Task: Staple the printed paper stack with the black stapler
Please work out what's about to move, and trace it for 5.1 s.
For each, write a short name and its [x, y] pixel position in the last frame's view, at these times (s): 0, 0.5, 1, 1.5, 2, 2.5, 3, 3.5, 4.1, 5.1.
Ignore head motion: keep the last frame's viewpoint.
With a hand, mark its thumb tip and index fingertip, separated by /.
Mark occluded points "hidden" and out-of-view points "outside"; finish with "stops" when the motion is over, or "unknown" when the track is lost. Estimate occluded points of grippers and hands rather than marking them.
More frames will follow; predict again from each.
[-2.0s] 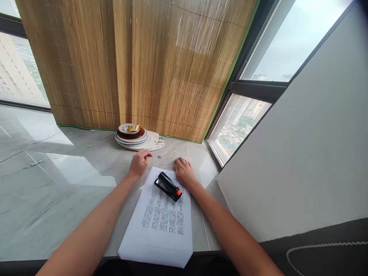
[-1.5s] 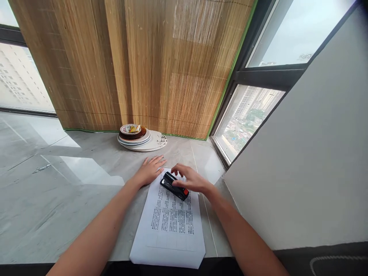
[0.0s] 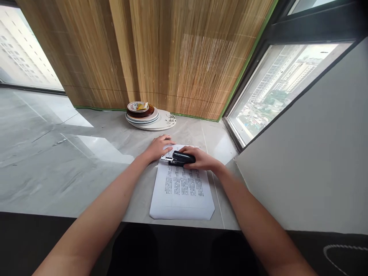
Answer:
black stapler: [182, 159] [184, 144] [185, 142] [186, 140] [181, 161] [182, 161] [182, 161] [182, 161] [181, 150] [184, 146]
small strip of staples: [168, 136] [168, 136] [168, 136] [168, 136] [168, 136] [168, 136] [168, 136] [166, 134] [164, 132] [176, 143]
small strip of staples: hidden hidden hidden hidden [173, 140] [176, 147] [204, 138] stops
left hand: [171, 147]/[175, 144] [172, 142]/[177, 136] [170, 137]/[176, 134] [169, 137]/[174, 135] [175, 139]/[174, 142] [178, 149]/[175, 151] [165, 142]/[170, 138] [164, 140]/[168, 140] [166, 135]/[165, 132] [177, 146]/[177, 147]
right hand: [184, 168]/[178, 159] [191, 147]/[180, 141] [191, 145]/[178, 140] [193, 145]/[182, 140] [180, 165]/[180, 161] [178, 155]/[172, 155] [204, 141]/[203, 138] [202, 137]/[200, 136] [182, 153]/[180, 147] [187, 148]/[183, 143]

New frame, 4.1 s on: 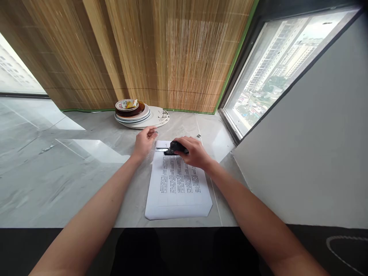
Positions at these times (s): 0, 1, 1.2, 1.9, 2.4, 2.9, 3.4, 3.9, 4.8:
black stapler: [176, 148] [179, 144] [179, 143] [180, 146] [181, 143] [201, 138] [196, 141] [194, 143] [193, 144]
printed paper stack: [178, 181] [178, 181] [178, 181] [178, 181] [178, 181] [173, 181] [174, 189] stops
small strip of staples: [155, 131] [167, 142] hidden hidden hidden hidden hidden hidden hidden
left hand: [158, 134]/[158, 130] [170, 144]/[171, 145] [171, 144]/[171, 145] [171, 148]/[171, 146] [172, 147]/[174, 138] [166, 151]/[177, 147] [170, 155]/[181, 152] [174, 156]/[187, 155] [175, 157]/[188, 155]
right hand: [176, 152]/[173, 145] [181, 146]/[177, 141] [181, 145]/[177, 141] [181, 148]/[176, 144] [182, 144]/[178, 138] [200, 140]/[198, 135] [191, 145]/[188, 140] [190, 145]/[184, 140] [189, 145]/[184, 143]

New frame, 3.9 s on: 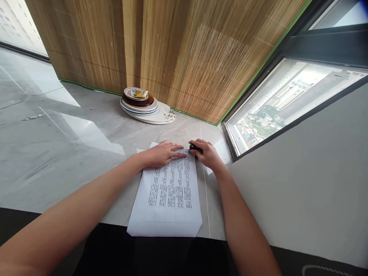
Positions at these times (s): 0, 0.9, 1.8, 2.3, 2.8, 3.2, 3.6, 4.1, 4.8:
black stapler: [195, 149] [194, 149] [198, 149] [188, 143] [188, 164] [179, 161] [179, 161] [179, 161] [176, 163]
left hand: [174, 157]/[187, 159] [174, 158]/[188, 159] [170, 157]/[186, 157] [165, 148]/[175, 150] [154, 137]/[159, 141] [147, 137]/[154, 140] [97, 153]/[108, 148] [145, 183]/[157, 172] [152, 186]/[157, 171]
right hand: [192, 150]/[187, 144] [191, 150]/[186, 146] [195, 154]/[196, 150] [186, 146]/[191, 148] [188, 156]/[190, 159] [183, 147]/[185, 141] [144, 144]/[146, 136] [183, 159]/[182, 151] [183, 177]/[182, 166]

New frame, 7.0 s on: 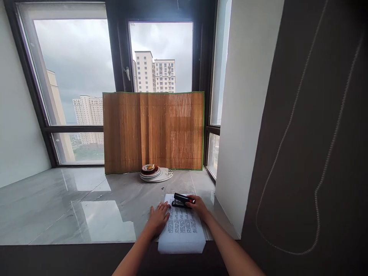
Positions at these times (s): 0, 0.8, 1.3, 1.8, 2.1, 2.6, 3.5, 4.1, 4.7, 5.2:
black stapler: [183, 201] [183, 200] [184, 202] [183, 206] [183, 205] [184, 206] [182, 205] [175, 206] [182, 201] [178, 204]
left hand: [167, 214]/[170, 206] [168, 213]/[171, 206] [167, 214]/[171, 207] [168, 215]/[168, 205] [168, 216]/[168, 205] [169, 216]/[166, 204] [168, 214]/[166, 204] [163, 201]/[167, 200] [162, 199]/[163, 201] [176, 205]/[175, 203]
right hand: [185, 203]/[185, 199] [185, 205]/[184, 197] [189, 205]/[187, 197] [189, 209]/[186, 200] [194, 198]/[192, 205] [195, 198]/[194, 206] [190, 210]/[187, 203] [185, 210]/[181, 212] [190, 207]/[187, 202] [181, 212]/[178, 207]

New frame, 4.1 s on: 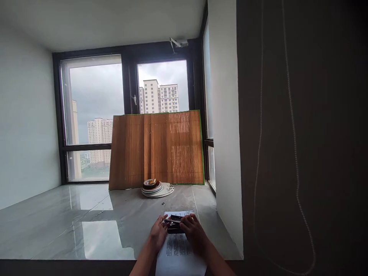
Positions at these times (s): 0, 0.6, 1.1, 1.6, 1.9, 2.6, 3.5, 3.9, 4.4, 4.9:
black stapler: [175, 223] [183, 217] [178, 221] [177, 219] [179, 219] [187, 224] [187, 224] [187, 222] [185, 222] [184, 223]
small strip of staples: [163, 203] [163, 203] [163, 203] [163, 203] [163, 203] [163, 203] hidden hidden [169, 214] hidden
left hand: [163, 216]/[167, 215] [161, 213]/[162, 216] [174, 219]/[175, 219] [179, 223]/[177, 223] [179, 224]/[178, 224] [168, 234]/[168, 224] [161, 212]/[164, 209] [162, 220]/[168, 218] [168, 220]/[171, 215] [173, 223]/[177, 223]
right hand: [185, 226]/[180, 228] [189, 222]/[187, 217] [180, 228]/[176, 222] [180, 229]/[177, 230] [180, 229]/[178, 231] [205, 211]/[203, 213] [210, 221]/[205, 220] [189, 212]/[189, 211] [186, 226]/[184, 218] [186, 227]/[184, 218]

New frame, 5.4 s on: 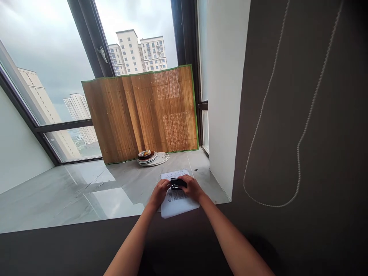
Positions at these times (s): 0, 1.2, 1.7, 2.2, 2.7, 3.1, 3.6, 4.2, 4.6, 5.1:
black stapler: [178, 184] [184, 182] [180, 189] [197, 172] [196, 174] [192, 173] stops
printed paper stack: [178, 195] [178, 195] [178, 195] [179, 193] [177, 198] [180, 202] stops
left hand: [170, 185]/[172, 186] [168, 184]/[171, 184] [170, 189]/[170, 186] [173, 189]/[173, 182] [172, 191]/[173, 185] [175, 192]/[175, 186] stops
right hand: [180, 186]/[177, 181] [184, 183]/[182, 176] [179, 192]/[177, 185] [197, 173]/[197, 167] [198, 175]/[195, 169] [196, 174]/[189, 168] stops

